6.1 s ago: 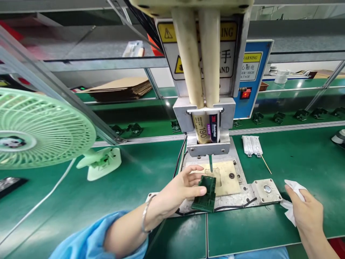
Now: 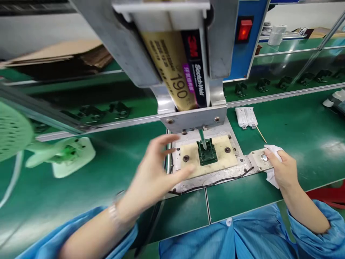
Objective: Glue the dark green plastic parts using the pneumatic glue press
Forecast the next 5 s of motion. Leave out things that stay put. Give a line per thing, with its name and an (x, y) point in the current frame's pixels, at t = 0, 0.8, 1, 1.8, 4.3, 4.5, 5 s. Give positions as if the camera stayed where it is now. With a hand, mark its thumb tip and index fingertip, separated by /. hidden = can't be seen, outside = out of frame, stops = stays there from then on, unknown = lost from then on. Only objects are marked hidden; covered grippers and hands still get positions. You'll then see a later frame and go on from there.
dark green plastic part: (207, 152) (203, 191) (212, 224) outside (158, 106) stops
dark green plastic part: (119, 110) (119, 110) (119, 110) (119, 110) (121, 110) (125, 111) (120, 151)
white wiping cloth: (273, 163) (282, 165) (255, 226) hidden hidden hidden hidden
left hand: (194, 161)/(179, 138) (216, 203)/(214, 188) outside/(228, 210) outside/(204, 239) (131, 107)/(123, 105) (136, 110)/(130, 108) (141, 149)/(140, 145)
right hand: (266, 151)/(267, 157) (273, 160)/(276, 164) outside/(242, 227) unknown

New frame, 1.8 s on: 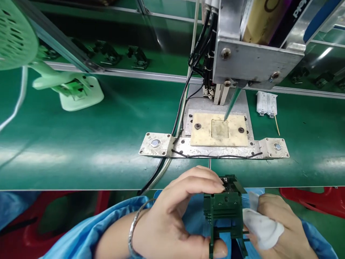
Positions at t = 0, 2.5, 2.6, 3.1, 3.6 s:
dark green plastic part: (225, 214) (172, 67) stops
dark green plastic part: (137, 58) (134, 55) (139, 58) (133, 99) (201, 139)
left hand: outside/(224, 193) (144, 57)/(135, 51) (149, 62)/(143, 57) (151, 104)/(150, 101) (195, 141)/(194, 124)

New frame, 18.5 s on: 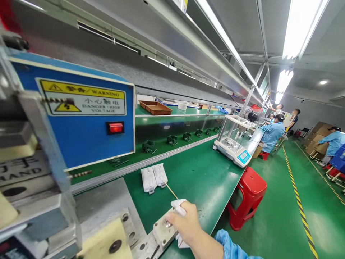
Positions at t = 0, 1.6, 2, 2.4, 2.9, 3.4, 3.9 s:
white wiping cloth: (180, 218) (180, 211) (181, 213) (188, 221) stops
right hand: (165, 216)/(170, 209) (173, 211)/(178, 219) (174, 210)/(171, 212) (177, 215)/(180, 209) (179, 216)/(184, 217) (182, 214)/(187, 218) (180, 215)/(184, 217)

